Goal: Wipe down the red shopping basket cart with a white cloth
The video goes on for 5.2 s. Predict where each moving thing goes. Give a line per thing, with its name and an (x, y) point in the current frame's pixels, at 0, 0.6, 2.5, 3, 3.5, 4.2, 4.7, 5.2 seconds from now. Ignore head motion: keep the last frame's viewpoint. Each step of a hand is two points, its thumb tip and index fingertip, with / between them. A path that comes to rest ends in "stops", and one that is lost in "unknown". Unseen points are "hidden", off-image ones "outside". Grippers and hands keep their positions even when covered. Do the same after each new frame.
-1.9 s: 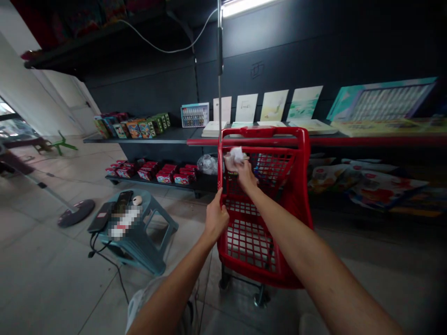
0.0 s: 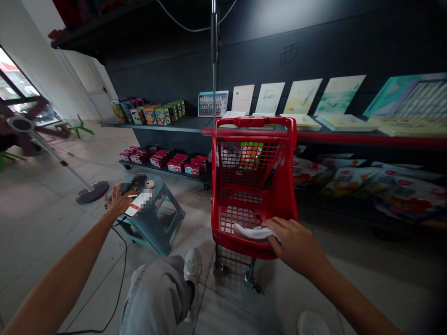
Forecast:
red shopping basket cart: (253, 191) (253, 191) (267, 193) (268, 191) (269, 190) (271, 189) (271, 188) (274, 192)
white cloth: (255, 232) (255, 232) hidden hidden (236, 193) (243, 221) (236, 196) (238, 217)
left hand: (130, 199)/(133, 192) (130, 199)/(132, 192) (228, 191)/(225, 180) (229, 186)/(228, 176) (230, 185)/(228, 175) (230, 184)/(228, 174) (231, 184)/(229, 174) (234, 185)/(230, 177)

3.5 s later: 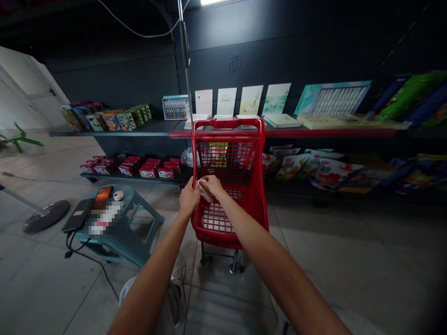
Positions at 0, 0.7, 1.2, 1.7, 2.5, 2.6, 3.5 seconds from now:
red shopping basket cart: (228, 185) (229, 184) (229, 183) (232, 186) (238, 201) stops
white cloth: (205, 192) (213, 217) (205, 195) (208, 214) (208, 197) (211, 183) hidden
right hand: (199, 182)/(200, 181) (200, 208)/(199, 206) (197, 187)/(200, 191) (202, 204)/(204, 201) (208, 200)/(204, 192) (214, 188)/(210, 179) unknown

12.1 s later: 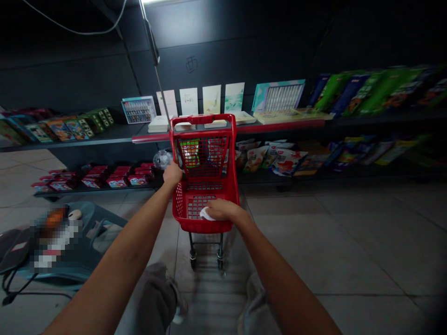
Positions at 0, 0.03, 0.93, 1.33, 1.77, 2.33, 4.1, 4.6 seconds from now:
red shopping basket cart: (205, 177) (205, 177) (204, 176) (206, 179) (204, 179) (205, 178) (196, 186) (193, 191)
white cloth: (207, 214) (203, 213) (213, 220) (213, 225) (239, 210) hidden (212, 217) (211, 201)
left hand: (179, 166)/(175, 166) (179, 166)/(175, 166) (177, 165)/(174, 167) (181, 186)/(174, 174) (184, 192)/(178, 182) (183, 192)/(177, 181) (160, 194)/(161, 181) (191, 220)/(187, 227)
right hand: (204, 211)/(207, 215) (202, 211)/(203, 215) (222, 227)/(211, 219) (222, 229)/(213, 224) (244, 224)/(244, 216) unknown

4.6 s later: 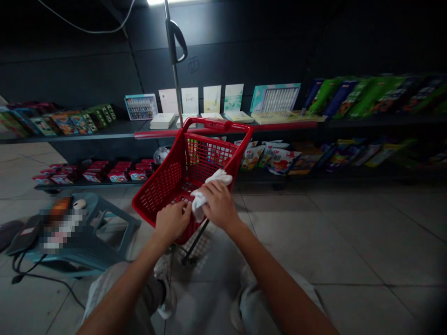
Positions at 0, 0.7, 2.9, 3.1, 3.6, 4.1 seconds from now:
red shopping basket cart: (193, 181) (196, 176) (218, 174) stops
white cloth: (209, 190) (209, 182) (232, 171) (238, 169) (255, 171) (224, 186)
left hand: (191, 206)/(186, 214) (187, 207)/(183, 213) (194, 197)/(183, 189) (194, 196)/(185, 190) (193, 192)/(185, 194) (189, 187)/(185, 198)
right hand: (202, 201)/(197, 195) (196, 197)/(194, 190) (227, 163)/(235, 165) (236, 167)/(236, 165) (250, 181)/(263, 168) (218, 192)/(229, 181)

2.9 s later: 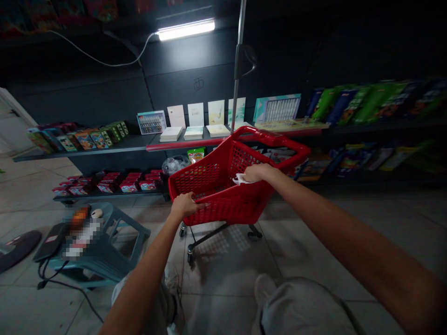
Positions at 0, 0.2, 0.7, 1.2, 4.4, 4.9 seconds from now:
red shopping basket cart: (227, 182) (229, 183) (228, 183) (228, 180) (235, 179) (236, 178)
white cloth: (241, 179) (246, 177) (264, 179) (234, 194) (280, 184) (250, 198)
left hand: (205, 205)/(194, 197) (205, 204)/(196, 198) (204, 200)/(196, 202) (200, 195)/(197, 205) (198, 188)/(194, 191) (199, 189)/(194, 192)
right hand: (235, 172)/(243, 174) (244, 175)/(245, 173) (259, 188)/(271, 175) (228, 199)/(238, 189) (279, 185)/(288, 179) unknown

